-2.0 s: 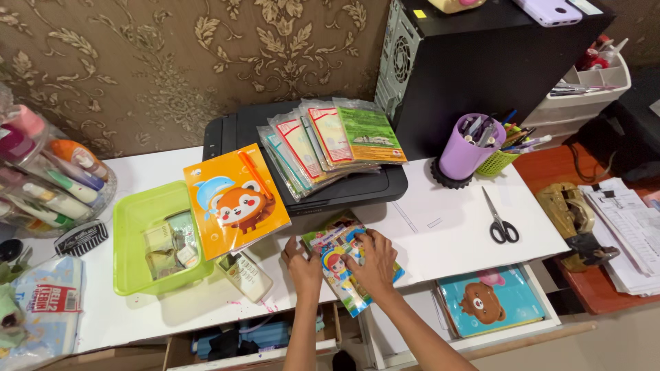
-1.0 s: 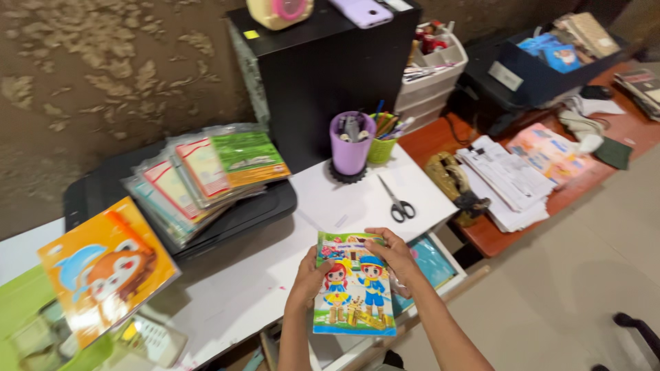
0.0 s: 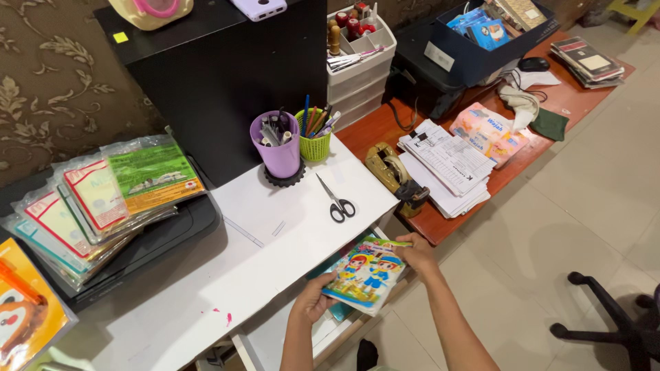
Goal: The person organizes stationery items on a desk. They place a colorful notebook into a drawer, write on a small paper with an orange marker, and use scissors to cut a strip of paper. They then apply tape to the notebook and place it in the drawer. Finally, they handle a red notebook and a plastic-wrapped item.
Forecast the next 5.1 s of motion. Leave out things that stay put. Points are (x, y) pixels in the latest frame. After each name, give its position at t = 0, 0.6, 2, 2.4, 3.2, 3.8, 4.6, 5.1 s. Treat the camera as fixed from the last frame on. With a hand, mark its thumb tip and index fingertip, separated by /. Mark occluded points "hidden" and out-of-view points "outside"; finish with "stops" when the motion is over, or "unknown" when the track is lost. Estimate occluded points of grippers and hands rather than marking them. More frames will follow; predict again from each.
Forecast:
stack of colorful cartoon notebooks: (366, 274) (351, 275) (351, 272) (353, 275) (349, 277) (352, 271) stops
left hand: (335, 272)/(340, 277) (322, 287)/(314, 281) (341, 295)/(312, 273) (343, 296)/(316, 275) (331, 309)/(310, 287) (254, 348)/(244, 324) outside outside
right hand: (394, 249)/(398, 241) (383, 260)/(383, 252) (377, 285)/(370, 252) (378, 285)/(370, 248) (357, 293)/(356, 276) (276, 331)/(280, 317) (173, 358)/(174, 349) (88, 349)/(83, 344)

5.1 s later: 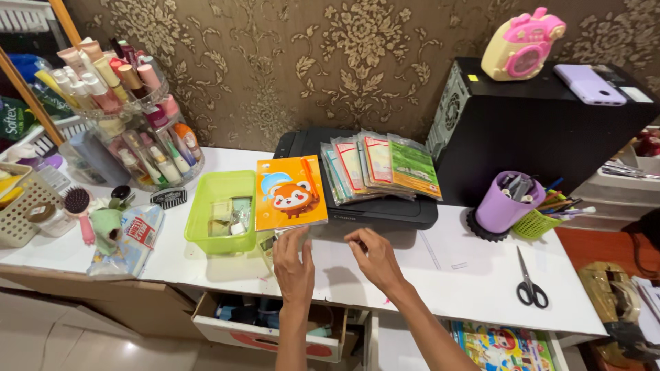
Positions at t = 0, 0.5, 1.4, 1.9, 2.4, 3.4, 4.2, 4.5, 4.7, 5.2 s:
orange red panda notebook: (291, 192) (296, 195) (297, 195) (272, 197) (269, 196) (292, 197) stops
orange pen: (310, 177) (310, 175) (346, 157) (325, 204) (314, 212) (347, 234) (383, 275) stops
left hand: (307, 243)/(306, 229) (301, 225)/(298, 204) (265, 203)/(274, 207) (207, 213)/(213, 206) (209, 216)/(217, 210) (296, 216)/(298, 213) (372, 262)/(378, 255) (386, 274)/(392, 262) (393, 277)/(400, 267) (414, 277)/(419, 268)
right hand: (351, 243)/(348, 239) (311, 196)/(313, 190) (328, 174)/(336, 171) (325, 212)/(319, 206) (315, 216)/(312, 207) (355, 243)/(358, 243) (410, 279)/(412, 273) (457, 280)/(458, 271) (463, 274)/(469, 267) (459, 269)/(462, 269)

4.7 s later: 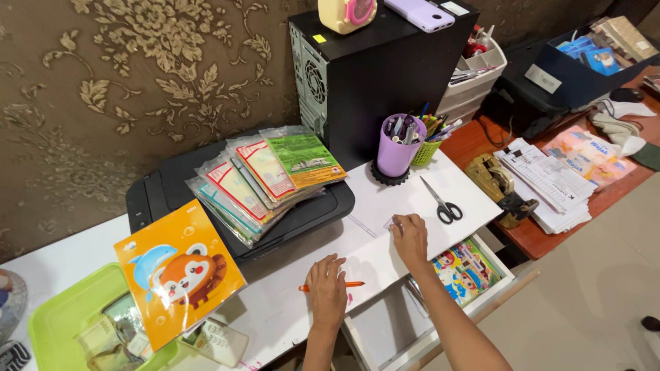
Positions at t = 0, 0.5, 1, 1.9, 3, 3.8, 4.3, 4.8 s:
orange pen: (332, 286) (332, 286) (332, 286) (332, 286) (337, 284) (254, 267) (195, 267) (180, 298)
small white paper label: (389, 223) (383, 228) (387, 229) hidden (329, 255) (192, 278) (171, 287) (159, 280)
left hand: (342, 274)/(343, 260) (360, 262)/(361, 251) (383, 249)/(384, 237) (395, 239)/(397, 234) (325, 262)/(319, 253) (180, 286)/(169, 271) (134, 298)/(135, 279) (168, 311)/(154, 290)
right hand: (393, 227)/(394, 218) (388, 225)/(391, 223) (403, 233)/(391, 224) (430, 262)/(427, 260) (340, 291)/(336, 280) (269, 277)/(271, 265) (200, 273)/(206, 263) (184, 268)/(172, 263)

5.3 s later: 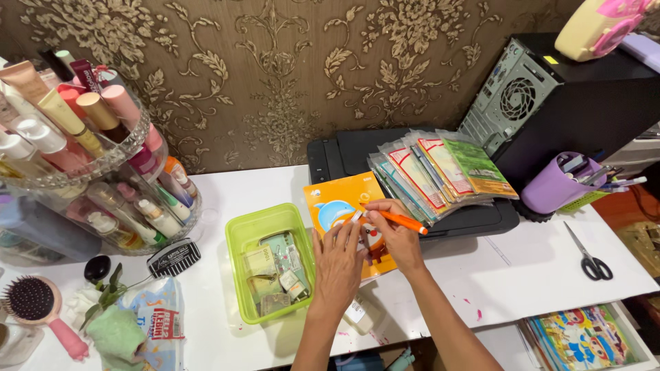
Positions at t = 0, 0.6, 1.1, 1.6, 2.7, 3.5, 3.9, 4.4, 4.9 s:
orange pen: (399, 220) (394, 214) (396, 216) (394, 221) (391, 212) stops
left hand: (363, 251)/(357, 223) (358, 248)/(350, 225) (338, 233)/(323, 215) (346, 225)/(304, 200) (345, 225)/(303, 199) (345, 225)/(303, 199) (345, 224)/(303, 199) (342, 222)/(302, 200) (348, 225)/(302, 199)
right hand: (374, 211)/(368, 207) (365, 214)/(362, 210) (369, 215)/(367, 212) (366, 216)/(363, 212) stops

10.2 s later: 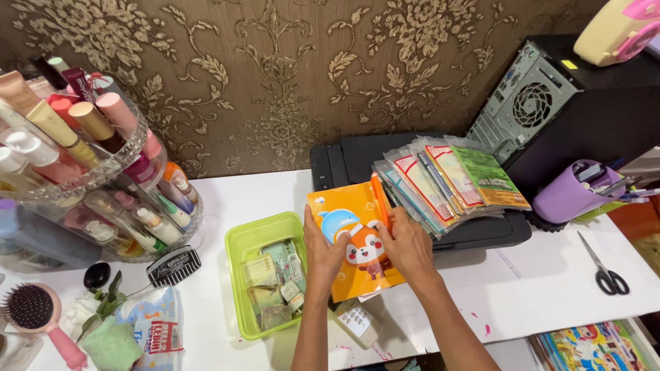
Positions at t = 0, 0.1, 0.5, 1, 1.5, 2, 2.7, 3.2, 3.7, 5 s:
small white paper label: (354, 231) (354, 230) (353, 233) (350, 238) (353, 249) (364, 264) (446, 285) (500, 298) (552, 299) (572, 289)
left hand: (347, 234)/(305, 206) (347, 234)/(305, 206) (342, 231)/(305, 205) (332, 235)/(323, 215) (347, 248)/(345, 238) (351, 251)/(352, 243) (375, 255)/(378, 246) (493, 301)/(505, 290) (540, 304)/(552, 292) (543, 303)/(554, 290)
right hand: (378, 224)/(390, 217) (380, 223)/(394, 212) (374, 237)/(364, 227) (374, 241)/(362, 232) (380, 259)/(366, 247) (410, 292)/(380, 264) (417, 289)/(415, 284) (505, 303)/(506, 297) (564, 302)/(565, 296) (582, 300)/(569, 281)

